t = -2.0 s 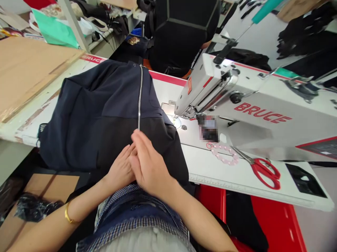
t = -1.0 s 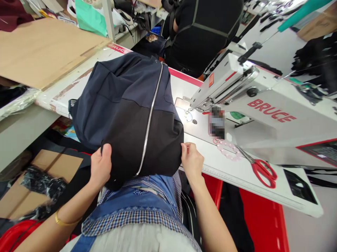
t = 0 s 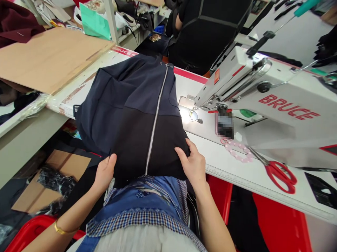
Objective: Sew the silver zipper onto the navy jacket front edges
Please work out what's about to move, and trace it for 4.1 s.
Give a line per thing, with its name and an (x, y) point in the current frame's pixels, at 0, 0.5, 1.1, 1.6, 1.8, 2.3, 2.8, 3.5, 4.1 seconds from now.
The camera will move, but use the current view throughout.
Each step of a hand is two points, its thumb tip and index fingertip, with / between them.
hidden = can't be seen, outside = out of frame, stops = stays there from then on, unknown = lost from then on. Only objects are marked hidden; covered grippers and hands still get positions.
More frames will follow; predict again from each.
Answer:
navy jacket: (134, 118) (135, 117) (140, 114) (139, 122) (143, 116) (145, 99) (144, 91) (145, 93) (148, 87)
silver zipper on black tape: (156, 118) (160, 119) (165, 120) (163, 126) (164, 117) (164, 94) (165, 88) (166, 90) (168, 86)
right hand: (177, 148)/(182, 140) (174, 121)/(180, 113) (185, 140)/(186, 133) (176, 77)/(183, 75) (177, 71)/(176, 75) (174, 43)/(171, 44) (175, 40)/(172, 39) (174, 42)/(168, 44) (170, 38)/(163, 41)

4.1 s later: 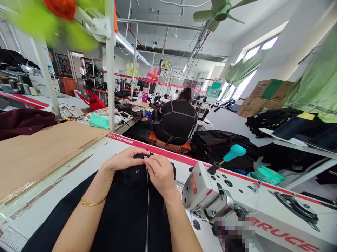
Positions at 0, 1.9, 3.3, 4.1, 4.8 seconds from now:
navy jacket: (126, 210) (88, 227) (111, 230) outside (91, 249)
silver zipper on black tape: (148, 206) (155, 189) outside outside outside
right hand: (148, 161)/(143, 161) (160, 198)/(157, 199) outside (166, 218)/(166, 216) outside

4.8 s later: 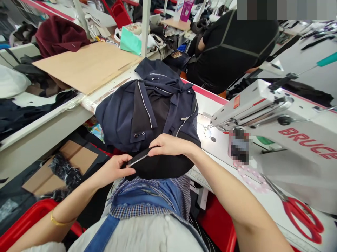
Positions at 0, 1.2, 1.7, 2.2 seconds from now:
silver zipper on black tape: (147, 155) (155, 142) (155, 124) (154, 121)
left hand: (136, 170)/(134, 167) (131, 146)/(130, 146) (110, 128)/(112, 128) unknown
right hand: (149, 154)/(156, 158) (173, 141)/(181, 143) (197, 123)/(197, 126) (197, 120)/(193, 123)

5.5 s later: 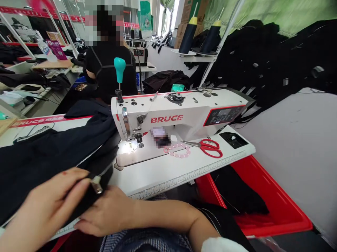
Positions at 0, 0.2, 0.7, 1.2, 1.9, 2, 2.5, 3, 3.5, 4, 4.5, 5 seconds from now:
navy jacket: (58, 157) (68, 164) (49, 165) (58, 173) (73, 163) (73, 163) (70, 164) (58, 164) (60, 162) (65, 161) (64, 163) (67, 162)
red-handled scissors: (204, 146) (204, 146) (204, 146) (204, 146) (204, 146) (204, 146) (204, 146) (205, 181) (151, 229) (151, 229) (152, 229) (149, 221)
silver zipper on black tape: (106, 169) (120, 193) (120, 177) (123, 184) (128, 174) (128, 175) (124, 180) (121, 178) (122, 177) (123, 177) (123, 176) (122, 174)
right hand: (77, 227)/(89, 214) (149, 180)/(148, 185) (114, 188)/(111, 185) (138, 184)/(129, 182) (166, 150)/(166, 144) (173, 148)/(173, 143) (213, 152)/(207, 144) (200, 192)/(204, 188) (150, 237)/(154, 248) (148, 235)/(157, 244) (152, 236)/(157, 242) (153, 230)/(155, 223)

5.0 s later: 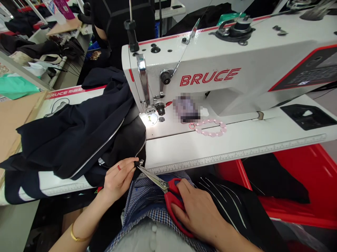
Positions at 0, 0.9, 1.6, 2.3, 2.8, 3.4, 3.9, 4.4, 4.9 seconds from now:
navy jacket: (84, 133) (84, 133) (83, 134) (85, 132) (83, 131) (84, 132) (84, 132) (83, 133) (95, 139)
red-handled scissors: (170, 193) (165, 188) (164, 187) (166, 187) (169, 187) (166, 188) (165, 189) (162, 186) (241, 140)
left hand: (132, 169)/(138, 167) (129, 165)/(136, 160) (130, 165)/(136, 160) (131, 164)/(137, 161) (132, 165)/(138, 162) (132, 165)/(138, 162) (132, 165)/(137, 163) (132, 165)/(137, 162) (137, 169)/(137, 166)
right hand: (174, 202)/(176, 197) (167, 193)/(173, 189) (167, 194)/(171, 190) (168, 196)/(173, 191) (169, 195)/(174, 189) (168, 194)/(172, 189) (167, 195)/(170, 192) (166, 193)/(167, 190) (241, 145)/(244, 141)

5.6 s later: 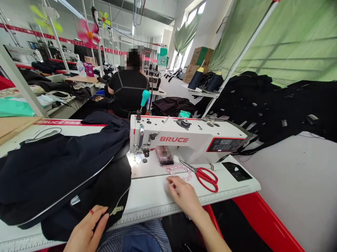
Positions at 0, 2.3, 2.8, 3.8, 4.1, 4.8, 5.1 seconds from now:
navy jacket: (68, 175) (87, 171) (87, 171) (57, 170) (56, 170) (50, 168) (52, 167)
silver zipper on black tape: (123, 196) hidden hidden (134, 175) (108, 189) (133, 174) (119, 186)

